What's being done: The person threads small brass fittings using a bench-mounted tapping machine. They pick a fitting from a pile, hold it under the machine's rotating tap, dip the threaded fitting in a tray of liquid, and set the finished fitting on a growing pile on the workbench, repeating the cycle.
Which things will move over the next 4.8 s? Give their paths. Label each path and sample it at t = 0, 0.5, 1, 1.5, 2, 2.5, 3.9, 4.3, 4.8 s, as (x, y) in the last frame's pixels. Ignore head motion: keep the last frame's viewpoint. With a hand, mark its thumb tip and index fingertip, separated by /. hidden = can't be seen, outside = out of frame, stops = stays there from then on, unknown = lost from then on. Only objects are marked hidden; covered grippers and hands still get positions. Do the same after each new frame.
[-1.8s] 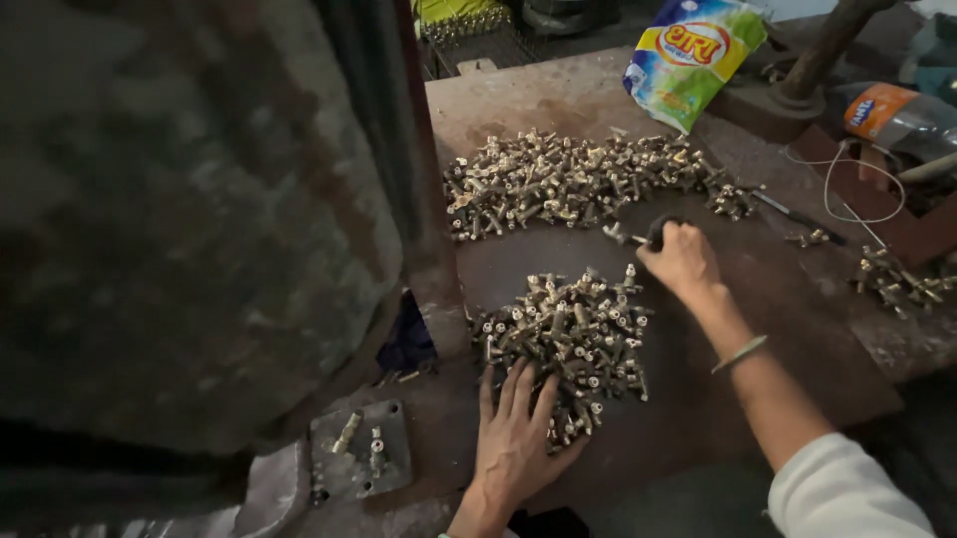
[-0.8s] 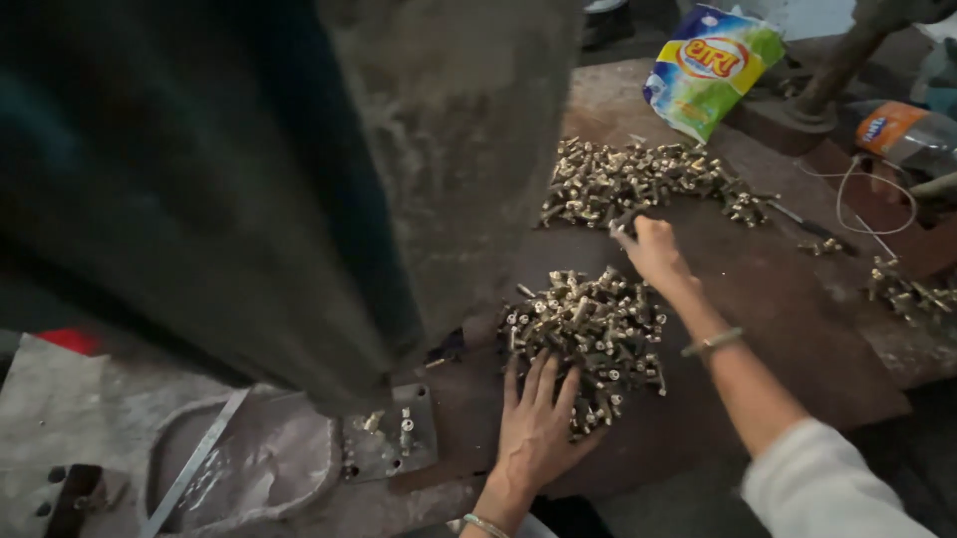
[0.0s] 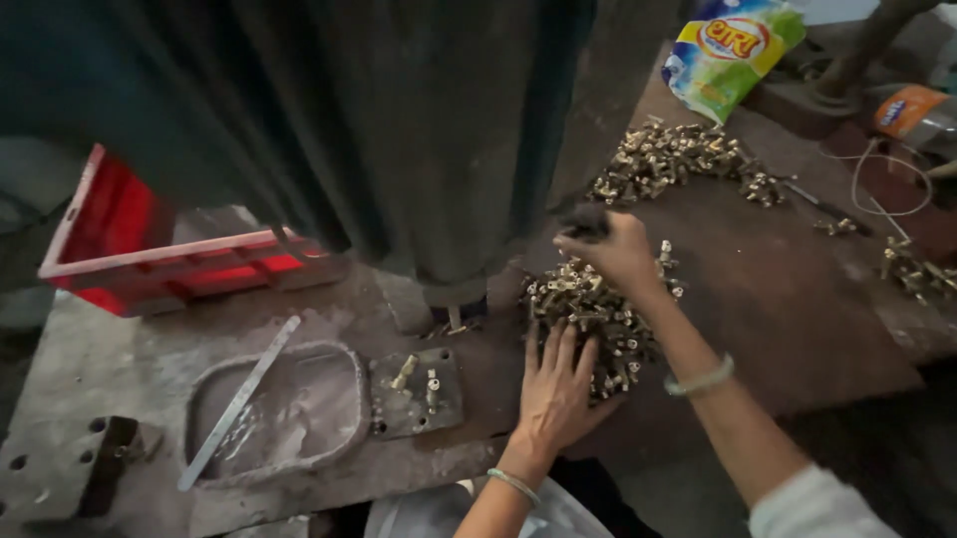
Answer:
dark rag: (585, 224) (612, 305) (440, 376) (499, 332) (478, 340) (494, 318) (491, 333) stops
brass fitting: (432, 389) (432, 389) (425, 393) (467, 323) (449, 327) (453, 325) (459, 313) stops
brass fitting: hidden hidden hidden hidden hidden (503, 445) (406, 403) stops
small brass valve plug: hidden hidden hidden hidden hidden hidden (313, 414) (336, 424) (405, 429)
left hand: (619, 401)/(590, 337) (547, 516)/(490, 442) (420, 447)/(399, 416) (433, 348)/(418, 326) (527, 373)/(529, 352) (501, 448)/(501, 442) (306, 431)/(315, 414) (327, 424)/(330, 407) (399, 453)/(391, 437)
right hand: (560, 250)/(569, 240) (590, 315)/(595, 300) (463, 398)/(450, 377) (486, 338)/(477, 323) (453, 347)/(457, 330) (477, 335)/(461, 327) (460, 338)/(449, 322) (455, 341)/(445, 334) (461, 334)/(450, 322)

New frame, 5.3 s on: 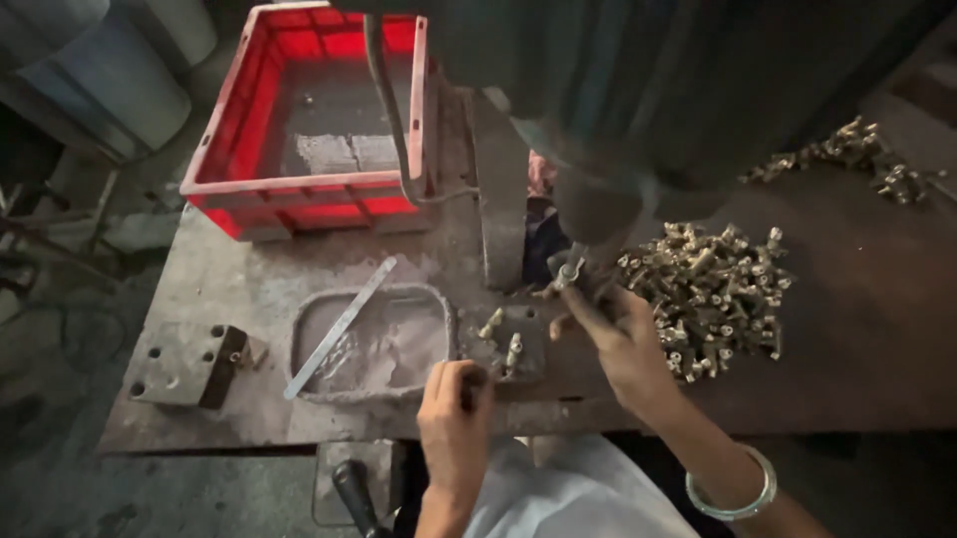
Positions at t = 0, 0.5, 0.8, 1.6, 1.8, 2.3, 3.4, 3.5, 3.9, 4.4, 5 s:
dark rag: (595, 291) (596, 294) (601, 287) (589, 332) (571, 350) (537, 335) (599, 279) (598, 275) (607, 284) (602, 286) (594, 291)
brass fitting: (567, 275) (569, 277) (574, 272) (555, 324) (535, 337) hidden hidden hidden hidden hidden hidden
brass fitting: (513, 353) (513, 353) (513, 353) (513, 353) (513, 353) (510, 348) (571, 274) (574, 270) (581, 280) (577, 270) (554, 265)
brass fitting: hidden hidden hidden hidden hidden hidden (592, 349) (584, 365) (515, 362) (504, 343) (504, 343)
small brass valve plug: (503, 345) (508, 310) (489, 338) hidden hidden hidden hidden hidden hidden hidden hidden
left hand: (487, 382)/(477, 371) (505, 333)/(502, 310) (494, 365)/(484, 337) (500, 319)/(515, 274) (506, 332)/(503, 306) (460, 332)/(458, 301) (585, 346)/(582, 326) (573, 361)/(581, 342) (507, 380)/(512, 358) (620, 365)/(623, 359) (419, 372)/(424, 351)
right hand: (572, 287)/(559, 276) (575, 293)/(561, 273) (578, 293)/(564, 277) (570, 337)/(564, 315) (563, 356)/(561, 339) (557, 364)/(545, 352) (581, 296)/(563, 294) (583, 292)/(564, 286) (582, 294)/(558, 275) (571, 304)/(560, 281) (564, 291)/(552, 282)

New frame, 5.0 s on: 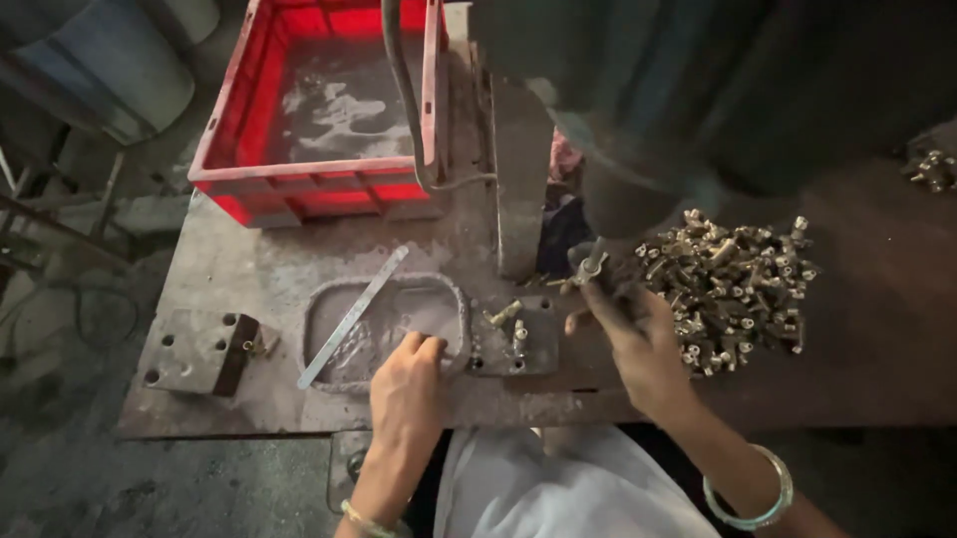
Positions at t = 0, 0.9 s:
left hand: (437, 370)/(442, 349) (517, 384)/(507, 369)

